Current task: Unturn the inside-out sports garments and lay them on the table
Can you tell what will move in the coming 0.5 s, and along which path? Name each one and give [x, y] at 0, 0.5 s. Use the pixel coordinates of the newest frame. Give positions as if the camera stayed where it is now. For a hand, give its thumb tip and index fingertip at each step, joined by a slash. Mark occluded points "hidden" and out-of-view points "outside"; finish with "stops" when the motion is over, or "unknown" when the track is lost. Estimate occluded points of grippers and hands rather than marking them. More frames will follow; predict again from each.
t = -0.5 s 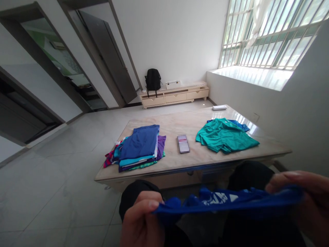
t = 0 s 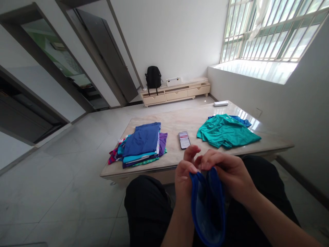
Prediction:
right hand: [209, 169]/[207, 173] [202, 173]/[197, 158]

